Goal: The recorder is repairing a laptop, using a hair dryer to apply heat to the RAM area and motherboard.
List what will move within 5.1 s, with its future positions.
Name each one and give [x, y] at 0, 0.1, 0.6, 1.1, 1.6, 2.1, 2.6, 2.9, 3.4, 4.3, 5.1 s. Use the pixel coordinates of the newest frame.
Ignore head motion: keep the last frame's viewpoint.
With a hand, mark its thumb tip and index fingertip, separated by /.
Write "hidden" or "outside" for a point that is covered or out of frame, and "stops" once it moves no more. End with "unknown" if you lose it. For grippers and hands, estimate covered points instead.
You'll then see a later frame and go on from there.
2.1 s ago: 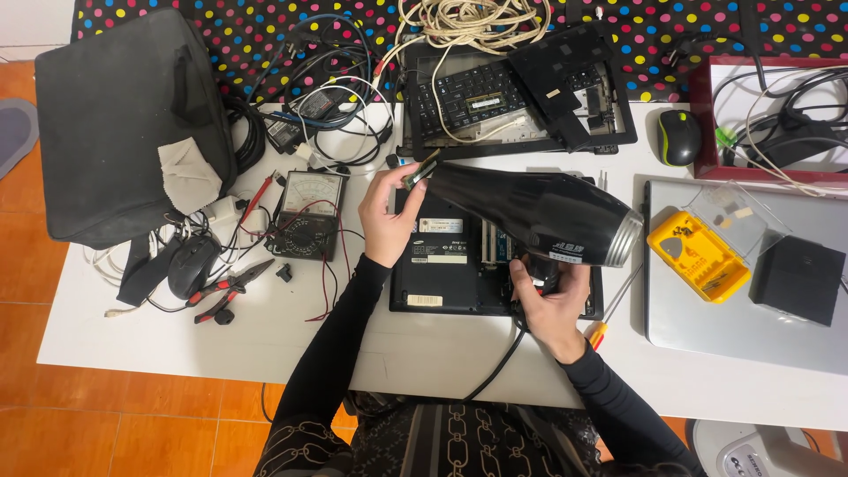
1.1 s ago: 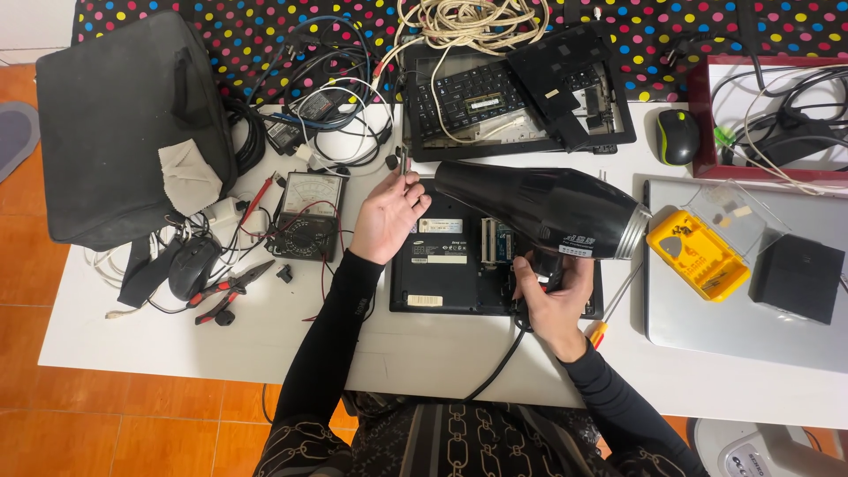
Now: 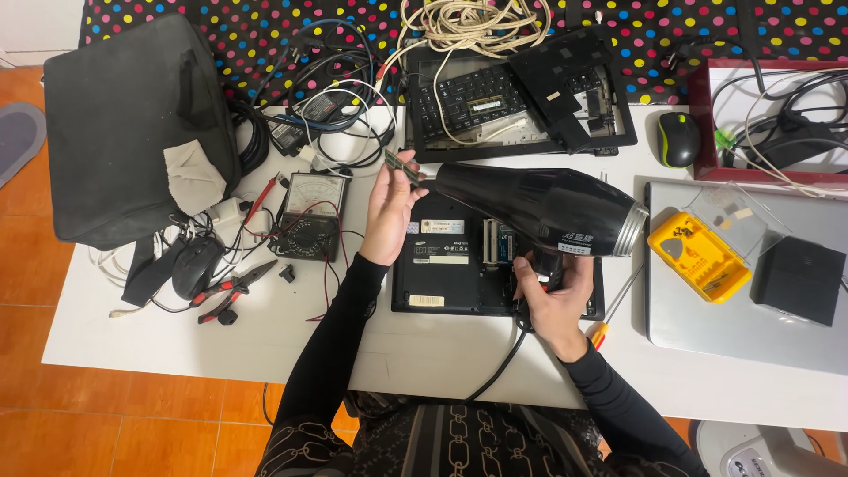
black hair dryer: [551, 209] [552, 209] [546, 212] [541, 216] [538, 218] [537, 217] [535, 218] [531, 220] [529, 216] [526, 218] [535, 219]
left hand: [398, 172]/[413, 153] [405, 172]/[412, 150] [421, 181]/[415, 151] [420, 181]/[412, 149] [420, 182]/[416, 150] [421, 182]/[402, 139] [424, 186]/[414, 155] [419, 184]/[412, 153] [407, 181]/[403, 151] [402, 177]/[396, 148] [416, 182]/[415, 153]
right hand: [519, 261]/[547, 240] [520, 262]/[547, 241] [517, 264]/[543, 242] [514, 267]/[540, 244] stops

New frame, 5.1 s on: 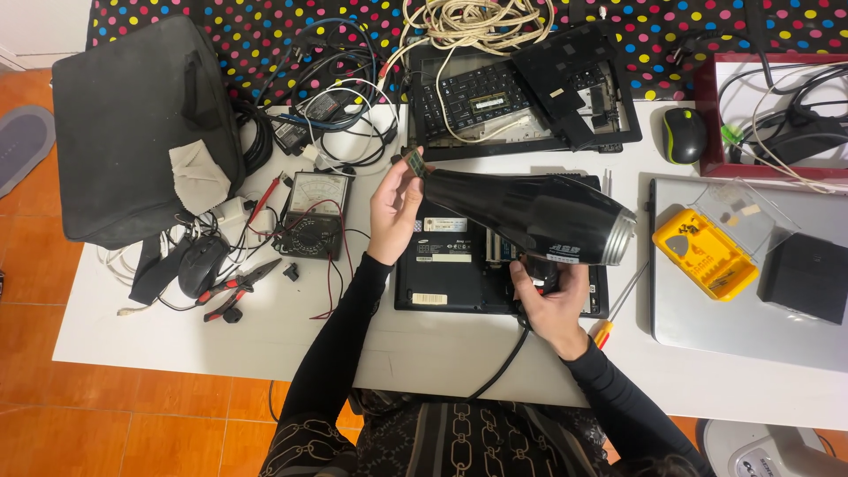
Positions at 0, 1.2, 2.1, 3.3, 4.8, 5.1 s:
black hair dryer: [541, 217] [547, 217] [547, 215] [549, 215] [547, 212] [561, 209]
green RAM stick: [415, 162] [433, 166] [433, 165] [435, 168] [415, 165] [416, 167]
left hand: [420, 180]/[419, 151] [434, 189]/[434, 160] [431, 188]/[434, 159] [435, 190]/[438, 160] [416, 178]/[418, 152] [415, 177]/[422, 152]
right hand: [515, 267]/[541, 247] [517, 267]/[545, 248] [517, 266]/[544, 245] [517, 265]/[545, 243] [526, 269]/[549, 238] [538, 272]/[560, 236]

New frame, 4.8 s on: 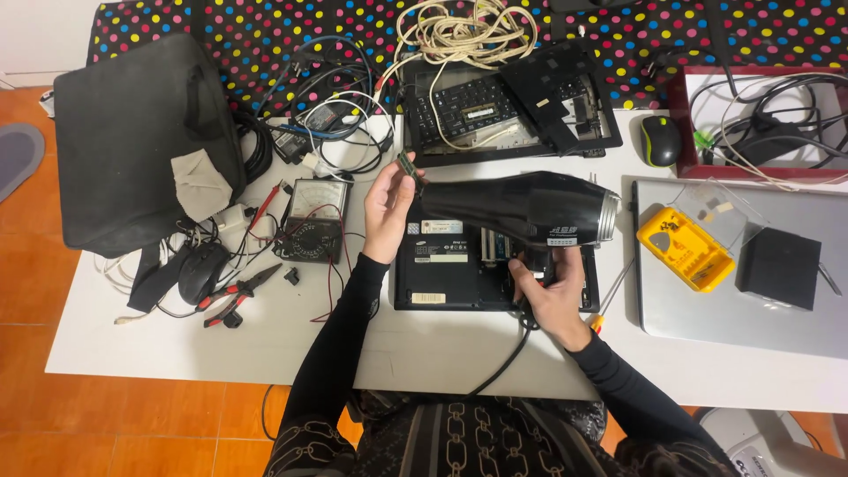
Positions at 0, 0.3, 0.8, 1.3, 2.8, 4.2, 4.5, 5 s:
black hair dryer: [534, 209] [546, 206] [548, 213] [547, 212] [551, 209] [553, 213] stops
green RAM stick: [408, 167] [409, 169] [417, 167] [427, 171] [427, 172] [436, 180] [433, 178] [442, 178]
left hand: [410, 179]/[411, 155] [409, 178]/[414, 155] [422, 182]/[429, 160] [430, 188]/[436, 165] [427, 185]/[436, 164] [436, 194]/[440, 177] [435, 191]/[436, 158] [438, 193]/[441, 174]
right hand: [516, 264]/[536, 234] [526, 266]/[547, 232] [531, 271]/[549, 240] [529, 269]/[547, 240] [532, 266]/[552, 236] [532, 267]/[555, 237] stops

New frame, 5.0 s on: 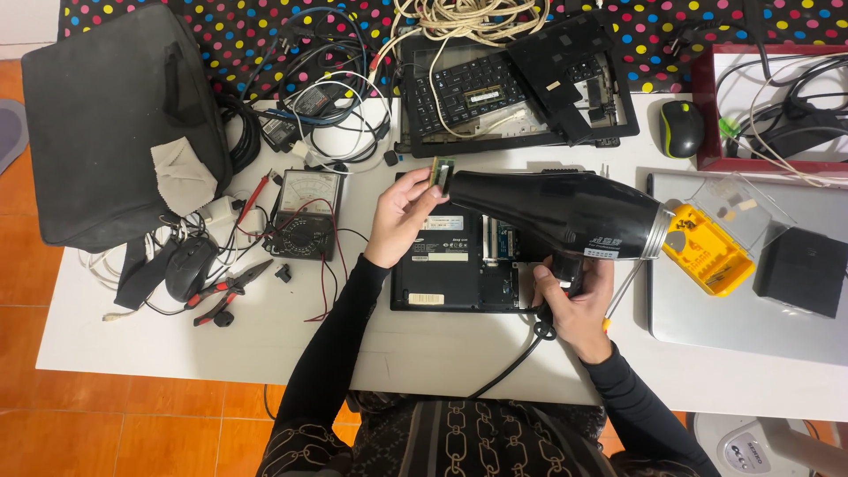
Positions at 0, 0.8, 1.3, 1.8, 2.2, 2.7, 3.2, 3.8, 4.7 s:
black hair dryer: [567, 213] [565, 219] [564, 221] [559, 225] [560, 224] [556, 226] [545, 228] [574, 217] [656, 183]
green RAM stick: [441, 175] [439, 180] [442, 182] [437, 184] [436, 188] [437, 187] [418, 176] [406, 167] [453, 83]
left hand: [437, 192]/[440, 170] [440, 195]/[441, 189] [441, 197]/[438, 182] [438, 197]/[430, 193] [439, 198]/[431, 192] [440, 202]/[431, 198] [419, 186]/[410, 188] [407, 174]/[408, 161] [451, 85]/[447, 72]
right hand: [540, 271]/[568, 243] [539, 274]/[567, 245] [537, 274]/[565, 247] [533, 278]/[558, 255] [536, 277]/[562, 253] [533, 278]/[559, 254] [525, 279]/[550, 256] [537, 270]/[564, 251] [586, 238]/[626, 226]

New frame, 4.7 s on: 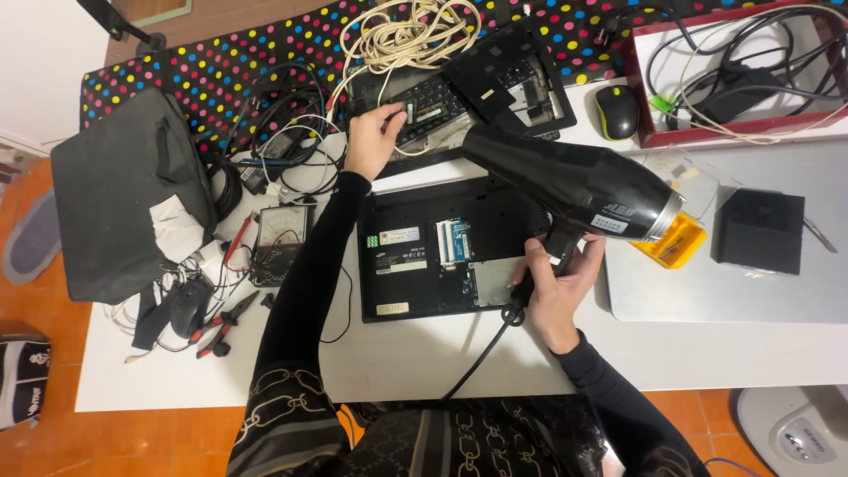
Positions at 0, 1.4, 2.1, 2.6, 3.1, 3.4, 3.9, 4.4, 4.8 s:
black hair dryer: [578, 183] [302, 100] [294, 114] [307, 139] stops
green RAM stick: [409, 113] [389, 123] stops
left hand: [403, 115]/[400, 104] [362, 329]/[346, 297] [353, 329]/[334, 299] [342, 323]/[325, 300] [325, 293]/[315, 274] [336, 294]/[324, 276] [447, 241]/[437, 183] [455, 257]/[447, 201] [453, 251]/[445, 197]
right hand: [533, 242]/[568, 226] [321, 137]/[336, 130] [305, 136]/[317, 135] [236, 207]/[219, 180] [244, 347]/[233, 342] [290, 344]/[293, 353] [528, 212]/[519, 202] [523, 268]/[513, 253] [503, 260]/[498, 239]

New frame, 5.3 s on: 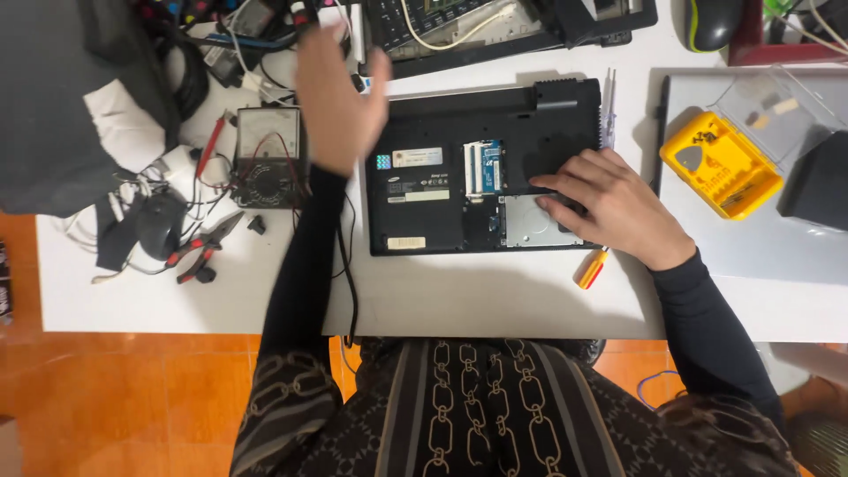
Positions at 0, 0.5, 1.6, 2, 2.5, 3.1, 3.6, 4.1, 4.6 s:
black hair dryer: [302, 11] outside [537, 175] [535, 146] [523, 132] [523, 160] [550, 183] [595, 201] [579, 251]
left hand: [379, 55]/[342, 28] [303, 18]/[278, 23] [465, 201]/[462, 125] [462, 201]/[460, 153] [464, 193]/[462, 153] [463, 183]/[460, 147] [466, 172]/[479, 125] [462, 175]/[470, 133] [463, 171]/[454, 151]
right hand: [546, 204]/[541, 184] [553, 179]/[545, 158] [574, 207]/[584, 161] [595, 184]/[599, 145] [598, 172]/[634, 118] [586, 189]/[605, 159] [600, 204]/[629, 171] [622, 235]/[655, 235] [605, 260]/[619, 222]

